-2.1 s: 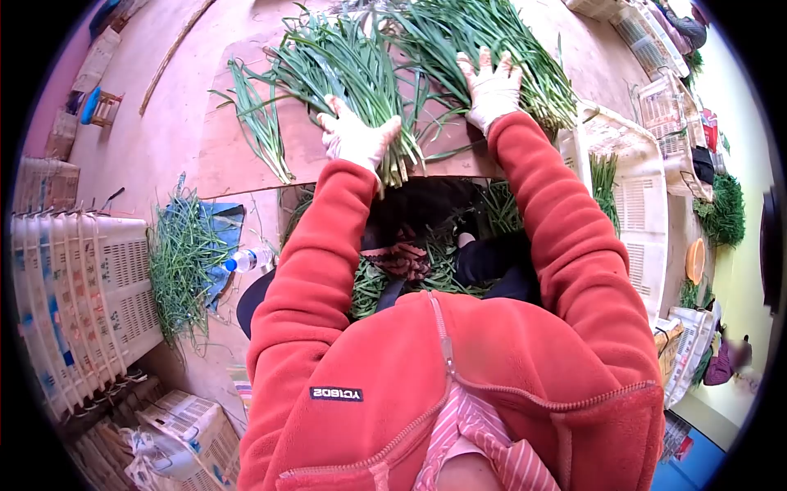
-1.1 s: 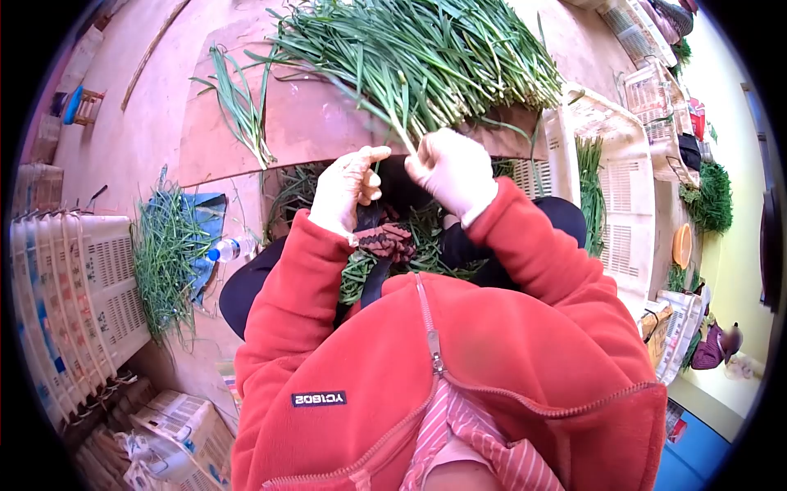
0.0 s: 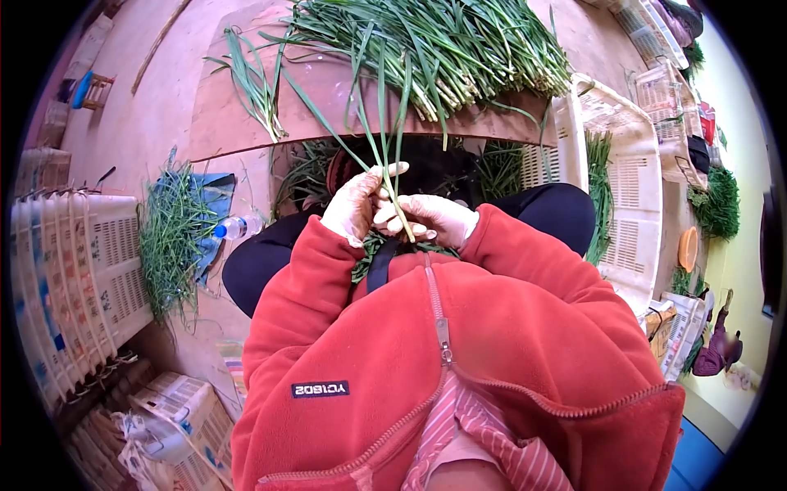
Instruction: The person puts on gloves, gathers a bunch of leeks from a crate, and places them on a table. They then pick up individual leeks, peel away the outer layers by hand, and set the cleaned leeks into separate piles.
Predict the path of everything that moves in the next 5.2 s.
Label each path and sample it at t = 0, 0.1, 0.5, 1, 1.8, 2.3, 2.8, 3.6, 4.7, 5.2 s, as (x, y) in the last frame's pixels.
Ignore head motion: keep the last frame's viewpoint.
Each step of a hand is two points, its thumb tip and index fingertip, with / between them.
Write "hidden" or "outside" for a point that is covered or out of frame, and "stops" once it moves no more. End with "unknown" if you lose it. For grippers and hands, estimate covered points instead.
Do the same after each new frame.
green leek: (379, 160) (377, 162) (373, 166) (363, 169) (360, 170) (355, 165) (376, 160) (353, 163) (290, 124) (349, 134)
green leek: hidden hidden hidden hidden hidden hidden hidden hidden (405, 75) (387, 141)
left hand: (377, 166)/(398, 167) (375, 172)/(397, 171) (366, 169)/(382, 167) (364, 189)/(370, 188) (365, 195)/(363, 193) (352, 179)/(367, 168) (374, 179)/(389, 171) (377, 168)/(386, 160) (332, 134)/(352, 131) (384, 153)/(401, 151)
right hand: (402, 192)/(383, 215) (398, 202)/(385, 216) (407, 231)/(408, 240) (370, 103)/(365, 89) (356, 106)/(358, 120) (468, 72)/(477, 63) (384, 215)/(388, 228) (405, 197)/(396, 209) (424, 105)/(442, 110) (405, 180)/(406, 187)

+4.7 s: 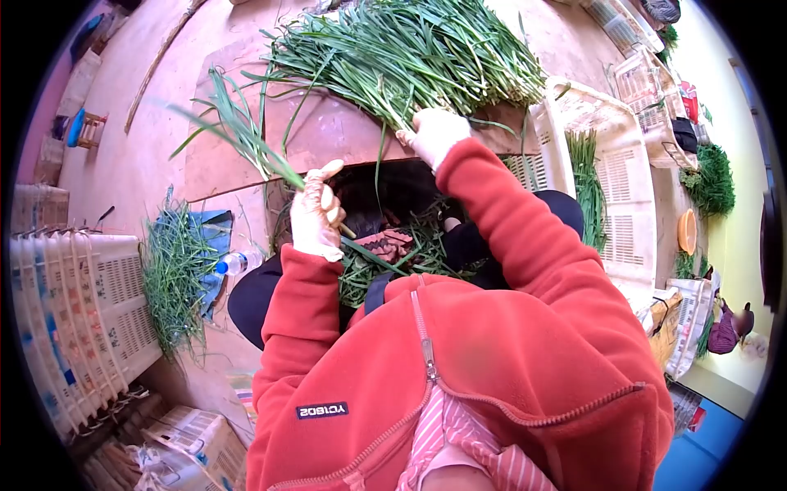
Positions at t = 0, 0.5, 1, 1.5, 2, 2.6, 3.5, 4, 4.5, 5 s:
green leek: (277, 163) (334, 169) (323, 183) (334, 192) (323, 199) (264, 200) (199, 120) (214, 121) (230, 113) (232, 135)
green leek: (381, 104) (370, 171) (366, 186) (355, 187) (348, 196) (276, 191) (218, 115) (241, 117) (258, 115) (256, 129)
left hand: (316, 170)/(336, 165) (367, 183)/(384, 179) (346, 186)/(370, 181) (361, 199)/(380, 198) (345, 194)/(367, 193) (285, 209)/(313, 190) (206, 131)/(241, 118) (236, 148)/(283, 137) (247, 146)/(287, 140) (261, 157)/(287, 137)
right hand: (402, 132)/(420, 134) (391, 207)/(393, 214) (385, 221)/(384, 231) (381, 246)/(393, 246) (406, 231)/(408, 242) (388, 263)/(406, 267) (373, 182)/(375, 185) (353, 152)/(342, 145) (304, 114)/(291, 92) (279, 92)/(275, 93)

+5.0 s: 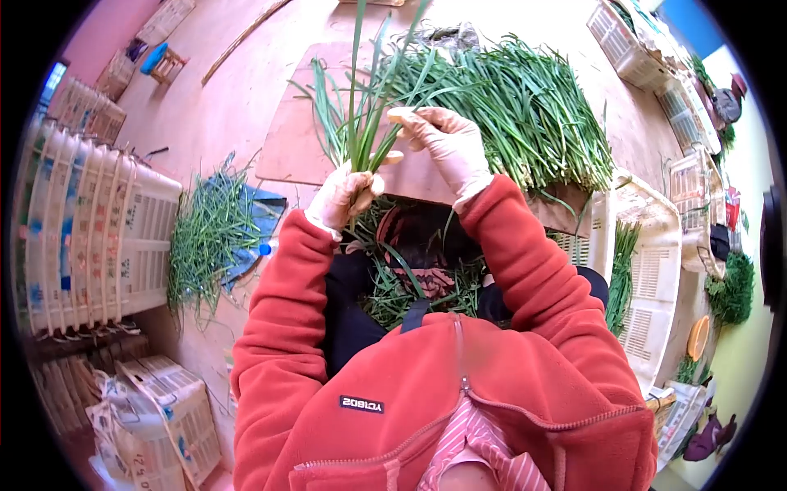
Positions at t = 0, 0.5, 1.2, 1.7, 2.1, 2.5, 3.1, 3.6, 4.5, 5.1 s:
green leek: (357, 141) (339, 126) (325, 115) (338, 109) (325, 140) stops
green leek: (369, 141) (348, 128) (332, 118) (342, 113) hidden hidden hidden hidden hidden hidden
thin green leek: hidden hidden hidden (468, 156) (466, 185) (450, 212) (451, 239) (297, 155) hidden hidden
small bunch of leeks: hidden hidden hidden hidden hidden hidden hidden (456, 152) (427, 177) (430, 181)
left hand: (370, 170)/(391, 158) (337, 137)/(346, 139) (340, 129)/(306, 133) (355, 129)/(327, 113) (429, 170)/(432, 185) (445, 188)/(440, 205) (445, 243)/(456, 255) (332, 244)/(362, 214) (433, 196)/(443, 206) (439, 200)/(453, 206)
right hand: (405, 118)/(399, 116) (185, 149)/(186, 123) (479, 169)/(478, 157) (473, 176)/(482, 170) (442, 216)/(440, 213) (424, 284)/(417, 276) (439, 288)/(447, 297) (457, 175)/(469, 176) (471, 223)/(466, 221) (485, 243)/(495, 247)

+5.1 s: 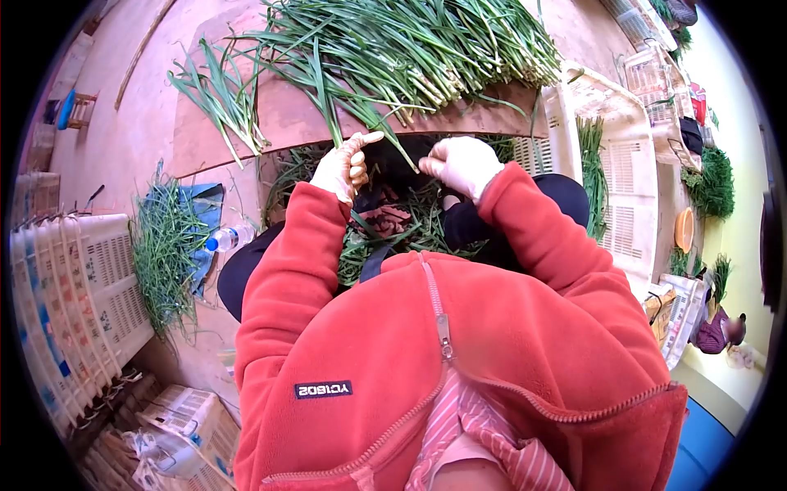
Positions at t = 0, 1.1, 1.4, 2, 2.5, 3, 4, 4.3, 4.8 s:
small bunch of leeks: (344, 117) (346, 120) (356, 123) (342, 123) (343, 116) (355, 117) (333, 160) (295, 167) (200, 104)
left hand: (360, 133)/(378, 136) (361, 135)/(392, 145) (382, 139)/(401, 146) (358, 135)/(379, 142) (343, 125)/(382, 142) (380, 125)/(397, 137) (363, 166)/(377, 168) (325, 174)/(338, 160) (201, 114)/(199, 125)
right hand: (424, 167)/(438, 168) (383, 160)/(380, 152) (382, 185)/(381, 183) (512, 235)/(514, 235) (397, 185)/(404, 179) (506, 159)/(511, 142) (380, 207)/(393, 214) (372, 232)/(382, 229) (426, 115)/(432, 112)

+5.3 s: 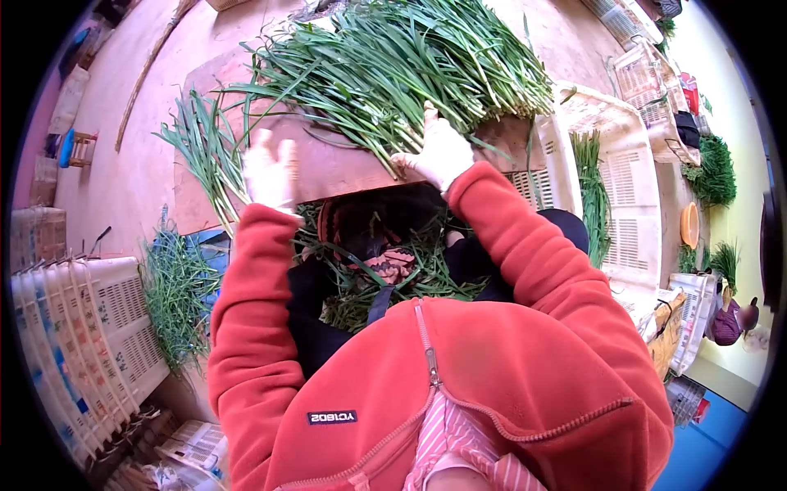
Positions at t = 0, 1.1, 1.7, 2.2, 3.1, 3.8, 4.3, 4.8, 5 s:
large bunch of leeks: (357, 104) (348, 104) (313, 113) (276, 168) (352, 129) (304, 56) (331, 22) (263, 229) (244, 255)
left hand: (287, 143)/(259, 133) (375, 152)/(301, 132) (333, 175)/(309, 151) (294, 241)/(324, 215) (372, 250)/(385, 224) (297, 98)/(335, 80) (377, 108)/(367, 53) (242, 198)/(251, 159) (158, 257)/(152, 218)
right hand: (399, 156)/(434, 106) (415, 111)/(415, 71) (416, 72)/(427, 75) (421, 95)/(409, 64) (353, 103)/(318, 122) (334, 159)/(300, 104) (291, 59)/(270, 21) (239, 198)/(186, 50) (457, 190)/(435, 113)

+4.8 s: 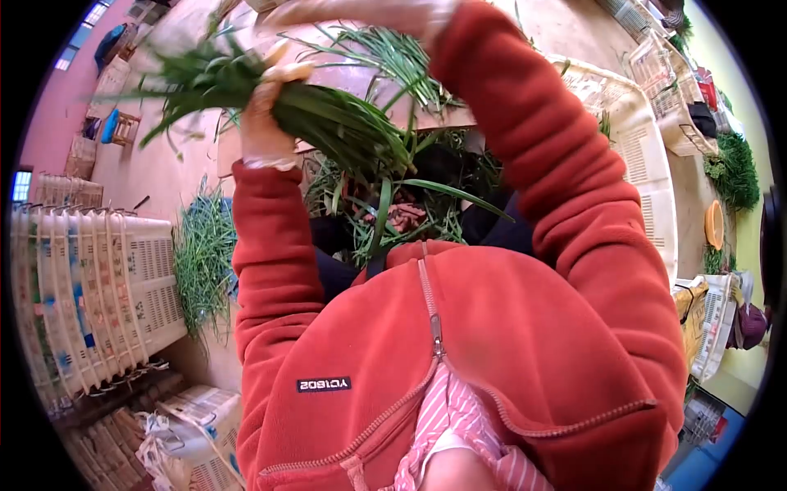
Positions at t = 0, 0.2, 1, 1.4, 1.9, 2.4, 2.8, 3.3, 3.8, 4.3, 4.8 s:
large bunch of leeks: (289, 108) (271, 157) (275, 154) (269, 168) (264, 183) (276, 185) (269, 178) (291, 153) (277, 128) (277, 122) (315, 74)
left hand: (279, 82)/(289, 65) (206, 144)/(208, 121) (196, 179)/(194, 168) (194, 175)/(198, 166) (180, 198)/(175, 197) (181, 204)/(172, 192) (188, 187)/(186, 185) (196, 150)/(201, 142) (204, 119)/(212, 108) (203, 110)/(212, 96) (280, 64)/(288, 40)
right hand: (286, 24)/outside (422, 84)/(412, 49) (470, 90)/(454, 96) (341, 152)/(342, 93) (473, 110)/(475, 99) (358, 145)/(344, 147) (469, 110)/(460, 116) (418, 92)/(395, 100) (372, 157)/(345, 116) (459, 144)/(452, 84) (329, 107)/(318, 95)

